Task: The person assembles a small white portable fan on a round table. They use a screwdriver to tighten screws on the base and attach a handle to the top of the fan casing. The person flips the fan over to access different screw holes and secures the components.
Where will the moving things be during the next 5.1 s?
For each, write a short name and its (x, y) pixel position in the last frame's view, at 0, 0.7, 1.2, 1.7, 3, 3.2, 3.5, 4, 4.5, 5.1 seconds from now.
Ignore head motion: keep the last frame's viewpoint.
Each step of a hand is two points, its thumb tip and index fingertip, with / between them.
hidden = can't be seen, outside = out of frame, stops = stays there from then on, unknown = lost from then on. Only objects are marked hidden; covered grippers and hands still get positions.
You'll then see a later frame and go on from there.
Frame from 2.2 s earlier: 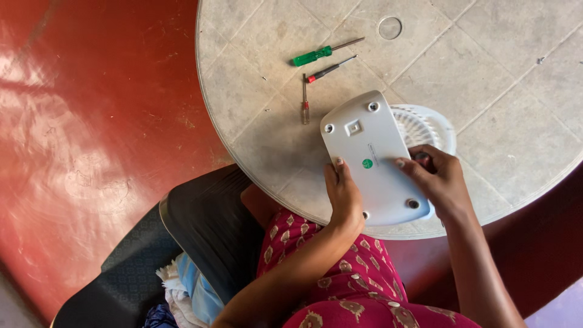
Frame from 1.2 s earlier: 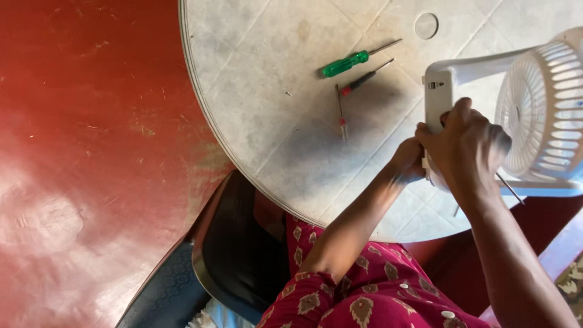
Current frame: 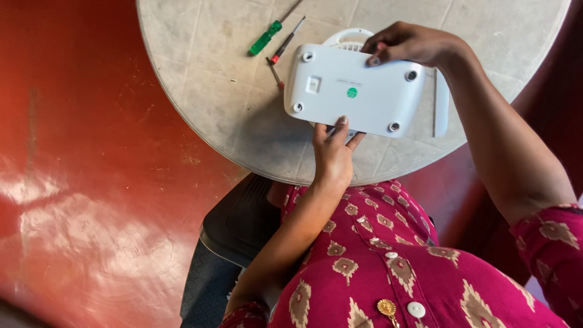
small white portable fan: (352, 89) (350, 87) (348, 88) (350, 87) (353, 79) (352, 78) (361, 76) (386, 64) (391, 57) (338, 69)
large red and black screwdriver: (380, 47) (503, 132) (436, 137) (422, 134) (411, 108) (418, 95) (425, 95) (452, 96) (421, 97) (388, 99)
left hand: (345, 119)/(340, 110) (346, 123)/(347, 117) (346, 122)/(347, 116) (348, 123)/(350, 118) (349, 115)/(348, 113) (351, 123)/(340, 113) (408, 110)/(410, 98) (427, 104)/(435, 95) (441, 108)/(451, 96) (379, 103)/(382, 96)
right hand: (373, 65)/(365, 58) (479, 140)/(519, 110) (419, 144)/(455, 126) (405, 137)/(432, 122) (423, 126)/(421, 102) (431, 122)/(408, 107) (432, 125)/(427, 100) (427, 122)/(417, 111) (342, 122)/(334, 102) (407, 128)/(401, 108)

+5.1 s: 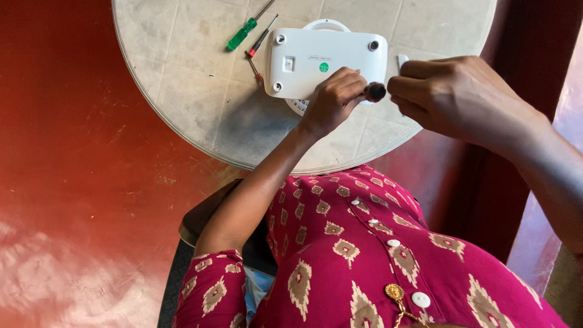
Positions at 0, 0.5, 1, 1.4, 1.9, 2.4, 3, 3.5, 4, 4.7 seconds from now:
small white portable fan: (326, 67) (353, 64) (352, 75) (354, 69) (354, 67) (355, 65) (354, 62) (354, 63) (355, 68) (352, 61)
large red and black screwdriver: (373, 92) (418, 91) (431, 91) (425, 92) (413, 75) (423, 83) (427, 77) (434, 70) (421, 80) (425, 74)
left hand: (365, 97)/(367, 89) (399, 100)/(398, 94) (402, 102)/(404, 97) (407, 102)/(414, 93) (409, 96)/(416, 83) (408, 98)/(410, 90) (409, 93)/(409, 87) (408, 95)/(410, 88) (405, 98)/(409, 90) (405, 91)/(403, 84)
right hand: (399, 105)/(394, 86) (433, 110)/(427, 95) (439, 116)/(457, 76) (438, 109)/(432, 98) (429, 101)/(441, 79) (430, 101)/(432, 83) (433, 103)/(424, 82) (438, 90)/(446, 58) (432, 107)/(449, 72) (430, 97)/(451, 64)

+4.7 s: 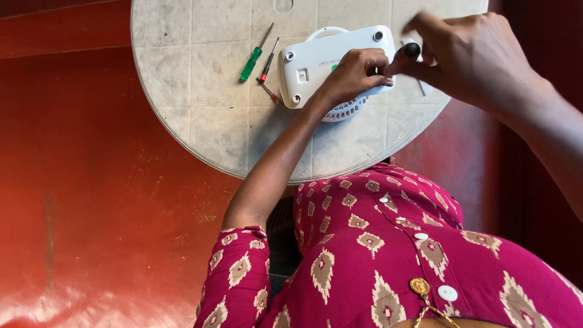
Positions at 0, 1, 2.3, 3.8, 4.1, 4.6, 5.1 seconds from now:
large red and black screwdriver: (400, 61) (400, 59) (395, 53) (396, 55) (398, 56) (392, 65) (408, 41)
right hand: (405, 79)/(415, 44) (405, 74)/(417, 45) (404, 67)/(396, 31) (408, 73)/(393, 56) (405, 69)/(397, 54) (407, 73)/(394, 68) (410, 51)/(409, 25)

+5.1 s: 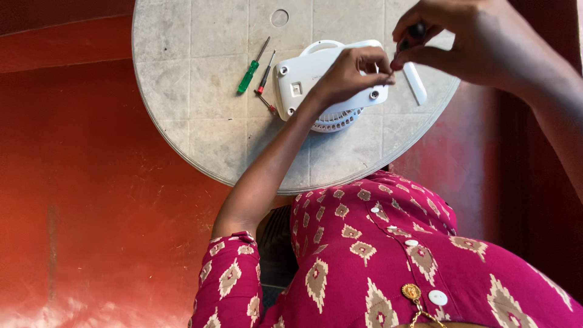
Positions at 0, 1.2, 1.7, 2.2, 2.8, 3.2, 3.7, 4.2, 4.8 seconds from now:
large red and black screwdriver: (404, 48) (395, 67) (389, 64) (397, 61) (392, 70) (398, 74) (388, 66) (387, 67) (399, 76)
right hand: (405, 59)/(403, 34) (397, 72)/(403, 56) (400, 74)/(383, 47) (406, 68)/(398, 44) (404, 69)/(391, 62) (404, 82)/(400, 69) (397, 78)/(381, 65) (388, 83)/(387, 58) (409, 84)/(393, 65)

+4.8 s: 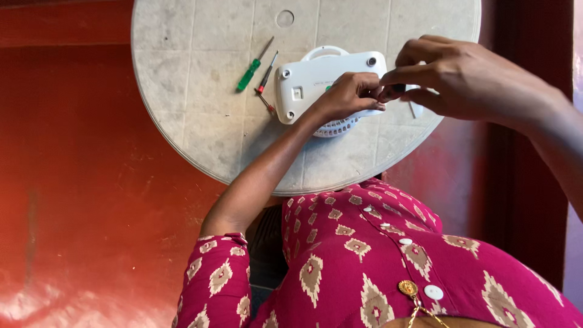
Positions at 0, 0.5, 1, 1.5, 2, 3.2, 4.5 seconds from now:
small white portable fan: (330, 89) (325, 87) stops
large red and black screwdriver: (390, 92) (378, 93) (382, 82) (378, 84) (387, 74) (381, 69) (385, 78)
left hand: (382, 108)/(380, 101) (379, 104)/(376, 98) (383, 101)/(367, 93) (378, 99)/(364, 93) (379, 98)/(365, 91) (379, 93)/(364, 87) (386, 95)/(367, 88)
right hand: (399, 100)/(386, 81) (382, 108)/(364, 93) (390, 88)/(397, 71) (384, 89)/(377, 80) (376, 92)/(368, 60) (382, 72)/(399, 48) (390, 74)/(382, 69)

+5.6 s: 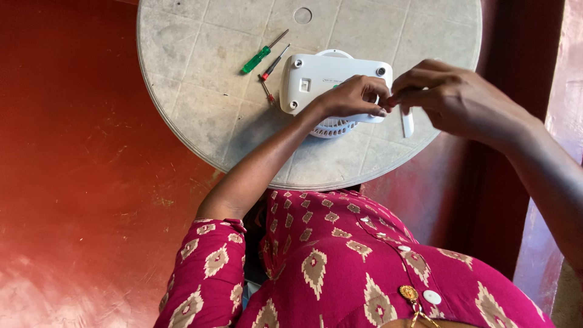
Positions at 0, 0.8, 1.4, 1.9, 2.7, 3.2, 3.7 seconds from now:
large red and black screwdriver: (394, 100) (391, 100) (394, 97) (402, 104) (396, 108) (394, 113) (399, 106)
left hand: (383, 116)/(384, 109) (386, 117)/(388, 103) (391, 110)/(384, 102) (382, 104)/(377, 100) (394, 120)/(386, 113) (386, 124)/(380, 116) (385, 120)/(379, 114)
right hand: (411, 101)/(397, 100) (410, 102)/(394, 99) (406, 96)/(405, 86) (411, 104)/(410, 94) (406, 113)/(409, 101) (407, 123)/(401, 112) (407, 122)/(403, 92)

